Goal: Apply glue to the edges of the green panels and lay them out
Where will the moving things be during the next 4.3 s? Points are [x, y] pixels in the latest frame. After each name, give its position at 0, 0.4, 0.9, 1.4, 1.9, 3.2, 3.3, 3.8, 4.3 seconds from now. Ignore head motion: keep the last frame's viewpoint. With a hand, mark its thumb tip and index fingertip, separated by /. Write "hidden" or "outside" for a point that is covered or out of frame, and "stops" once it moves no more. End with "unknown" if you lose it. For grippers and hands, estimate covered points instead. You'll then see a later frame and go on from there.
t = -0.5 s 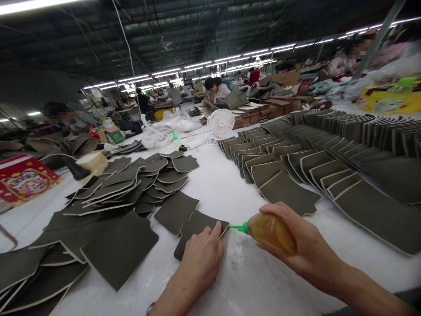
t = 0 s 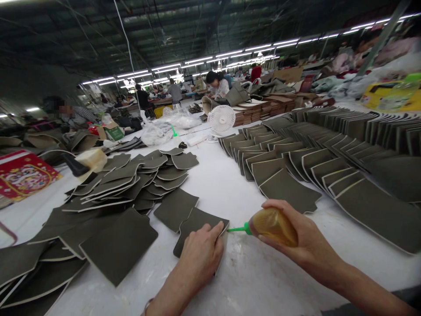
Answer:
glue squeeze bottle with green nozzle: [272, 227] [273, 225] [273, 222] [272, 253] [272, 257] [270, 227] [270, 246] [269, 257] [273, 250]
right hand: [261, 231]/[263, 209] [264, 230]/[268, 208] [265, 229]/[269, 208] [265, 257]/[264, 230] [267, 264]/[266, 235] [263, 232]/[269, 213] [263, 249]/[266, 227] [265, 258]/[264, 233] [268, 252]/[265, 230]

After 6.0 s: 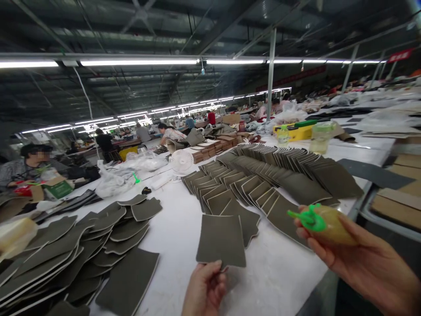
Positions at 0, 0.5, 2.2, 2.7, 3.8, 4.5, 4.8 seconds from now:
glue squeeze bottle with green nozzle: [329, 226] [380, 213] hidden hidden [227, 255] [202, 263] [204, 259]
dark green panel: [221, 240] [252, 228] [239, 226] stops
dark green panel: [129, 281] [129, 281] [129, 281] [152, 299] stops
left hand: [222, 262]/[213, 265] [266, 244]/[275, 251] [180, 257]/[170, 239] [163, 304]/[162, 285] [166, 300]/[175, 289] [164, 292]/[179, 270] [165, 292]/[179, 269]
right hand: [329, 217]/[309, 210] [394, 206]/[350, 197] unknown

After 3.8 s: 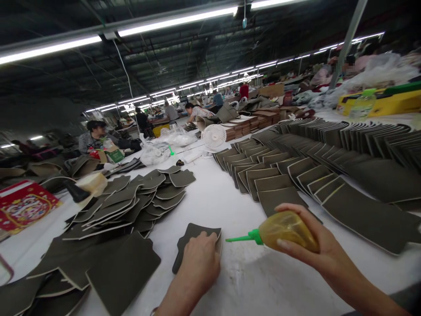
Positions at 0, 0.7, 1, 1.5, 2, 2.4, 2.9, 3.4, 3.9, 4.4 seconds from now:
glue squeeze bottle with green nozzle: [285, 233] [250, 233] [251, 230] [254, 233] [256, 237] [256, 259] [259, 252] [258, 237] [258, 225] [262, 252]
left hand: [210, 254]/[216, 247] [207, 246]/[218, 233] [209, 247]/[218, 232] stops
right hand: [278, 235]/[280, 211] [244, 237]/[243, 217] [246, 234]/[246, 214] [246, 237]/[249, 218] [248, 246]/[251, 225] [249, 260]/[250, 236] [251, 257]/[253, 234] [251, 244]/[254, 224] [251, 232]/[256, 213] [254, 259]/[258, 238]

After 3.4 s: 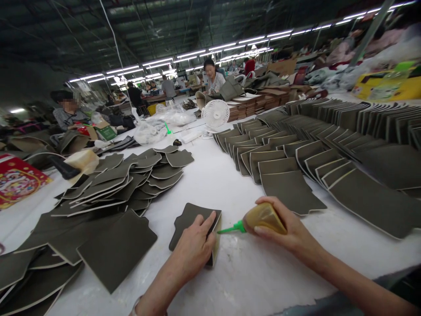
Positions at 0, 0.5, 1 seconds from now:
glue squeeze bottle with green nozzle: [263, 220] [263, 208] [267, 236]
right hand: [256, 228]/[259, 207] [256, 215]/[261, 196] [259, 243]/[262, 220]

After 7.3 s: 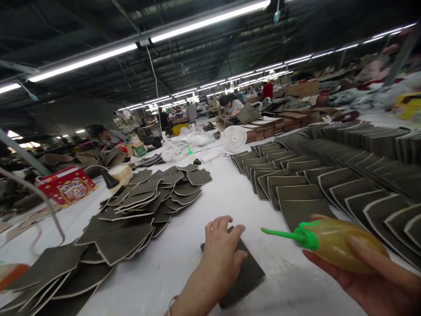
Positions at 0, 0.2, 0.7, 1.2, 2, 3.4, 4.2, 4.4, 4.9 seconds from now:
glue squeeze bottle with green nozzle: hidden [341, 245] [307, 242] [295, 240] [264, 226] [269, 233] [269, 243] [269, 253] [272, 267]
dark green panel: [237, 268] [234, 262] [215, 257] [208, 250] [206, 248] [206, 248] [206, 249] stops
left hand: [242, 254]/[245, 232] [250, 279]/[242, 244] [231, 264]/[227, 247] [227, 262]/[226, 246] [220, 246]/[230, 234] [223, 248]/[229, 236] [222, 248]/[227, 235] stops

